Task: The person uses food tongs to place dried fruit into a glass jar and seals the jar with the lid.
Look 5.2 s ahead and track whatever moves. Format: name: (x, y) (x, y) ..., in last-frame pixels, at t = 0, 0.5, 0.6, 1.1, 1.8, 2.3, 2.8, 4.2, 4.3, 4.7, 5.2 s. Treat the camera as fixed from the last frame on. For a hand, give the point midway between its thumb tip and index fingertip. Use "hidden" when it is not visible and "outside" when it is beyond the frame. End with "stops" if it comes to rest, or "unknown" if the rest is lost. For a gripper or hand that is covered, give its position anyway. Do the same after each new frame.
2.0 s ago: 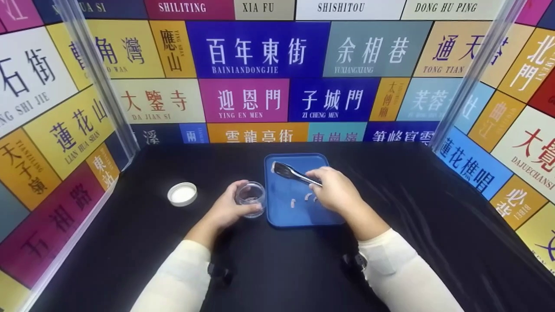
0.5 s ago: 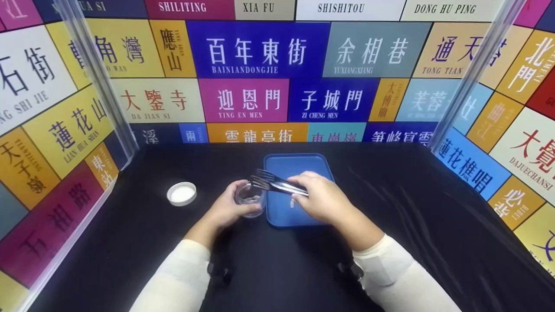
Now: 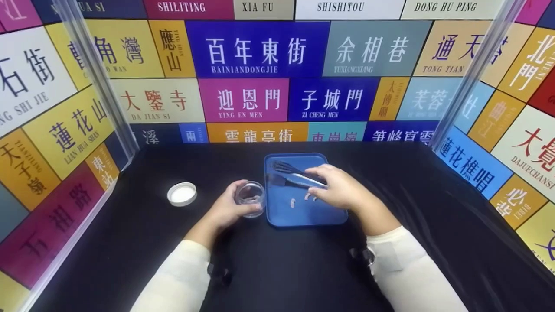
metal tongs with black tips: (302, 179) (309, 172) (309, 172) (316, 171) (335, 180) (338, 190) (338, 192) (320, 185) (315, 185) (312, 186) (319, 185)
pale dried fruit piece: (315, 198) (315, 198) (315, 198) (315, 198) (315, 198) hidden hidden (297, 197) (274, 219) stops
right hand: (313, 177) (317, 173) (318, 173) (324, 172) (342, 179) (348, 190) (351, 194) (331, 186) (327, 186) (322, 187) (331, 183)

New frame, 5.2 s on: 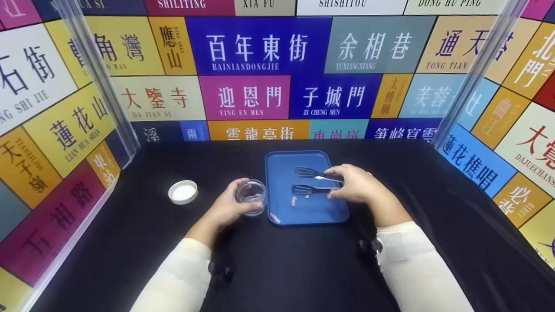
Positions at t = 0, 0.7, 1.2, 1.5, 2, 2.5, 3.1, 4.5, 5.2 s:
metal tongs with black tips: (321, 183) (332, 188) (333, 189) (333, 188) (332, 188) (322, 182) (303, 179) (281, 185) (304, 177)
right hand: (332, 181) (340, 187) (341, 189) (342, 189) (341, 188) (331, 181) (312, 178) (290, 184) (314, 177)

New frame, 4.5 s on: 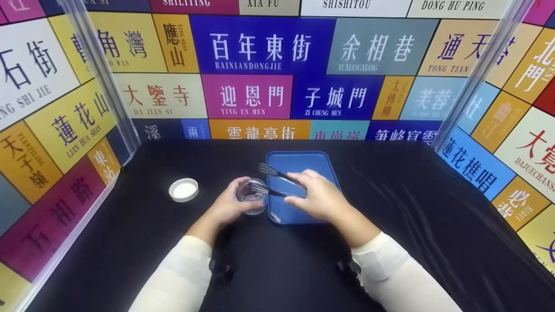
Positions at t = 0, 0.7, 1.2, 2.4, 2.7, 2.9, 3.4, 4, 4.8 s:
metal tongs with black tips: (282, 185) (305, 177) (317, 183) (316, 196) (316, 196) (315, 194) (314, 186) (306, 182) (287, 185)
pale dried fruit piece: (294, 201) (294, 201) (294, 201) (294, 202) (294, 202) (293, 200) (290, 192) (280, 185) (260, 188)
right hand: (291, 183) (315, 177) (326, 181) (327, 196) (326, 196) (326, 194) (324, 187) (315, 182) (294, 185)

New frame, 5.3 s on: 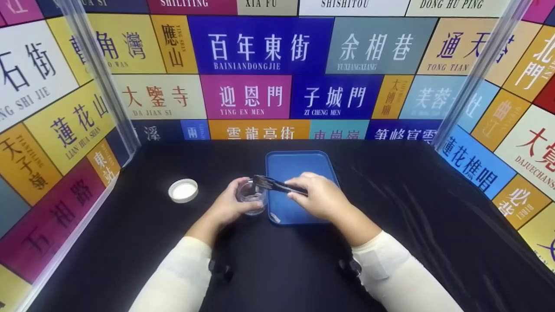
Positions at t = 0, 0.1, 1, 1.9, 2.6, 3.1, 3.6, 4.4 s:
metal tongs with black tips: (283, 186) (283, 186) (301, 185) (303, 207) (299, 210) (302, 205) (303, 192) (286, 181)
pale dried fruit piece: (275, 218) (275, 218) (275, 218) hidden hidden (278, 213) (278, 198) hidden
right hand: (291, 186) (290, 185) (311, 184) (313, 204) (310, 208) (312, 203) (314, 191) (295, 180)

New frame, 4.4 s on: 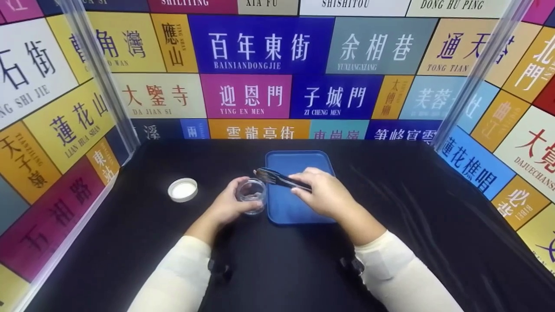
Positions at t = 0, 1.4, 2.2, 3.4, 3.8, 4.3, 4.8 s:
metal tongs with black tips: (286, 181) (287, 181) (333, 162) (368, 168) (372, 173) (371, 170) (358, 183)
right hand: (295, 180) (296, 179) (343, 162) (377, 169) (381, 175) (379, 169) (352, 159)

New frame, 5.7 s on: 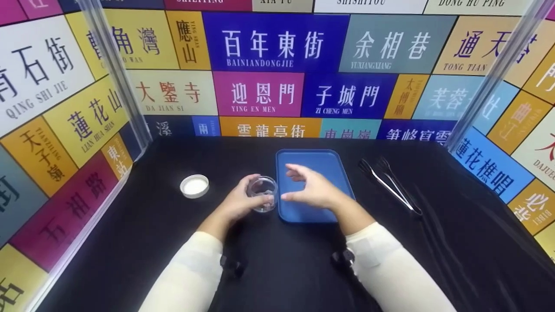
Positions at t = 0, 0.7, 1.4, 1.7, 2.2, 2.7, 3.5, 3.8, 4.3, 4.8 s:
clear glass jar: (263, 193) (264, 193) (263, 194) (263, 194) (262, 193) (262, 194) (262, 196) (263, 190) (263, 180) (265, 174)
round white jar lid: (194, 185) (194, 185) (194, 185) (194, 185) (194, 185) (195, 185) (199, 182) (206, 175) (213, 168) (228, 168)
left hand: (271, 182) (262, 170) (240, 162) (221, 156) (194, 156) (197, 165) (204, 175) (212, 167) (219, 161) (236, 160)
right hand: (289, 176) (270, 183) (268, 189) (269, 190) (269, 191) (269, 191) (269, 193) (269, 189) (268, 177) (270, 170)

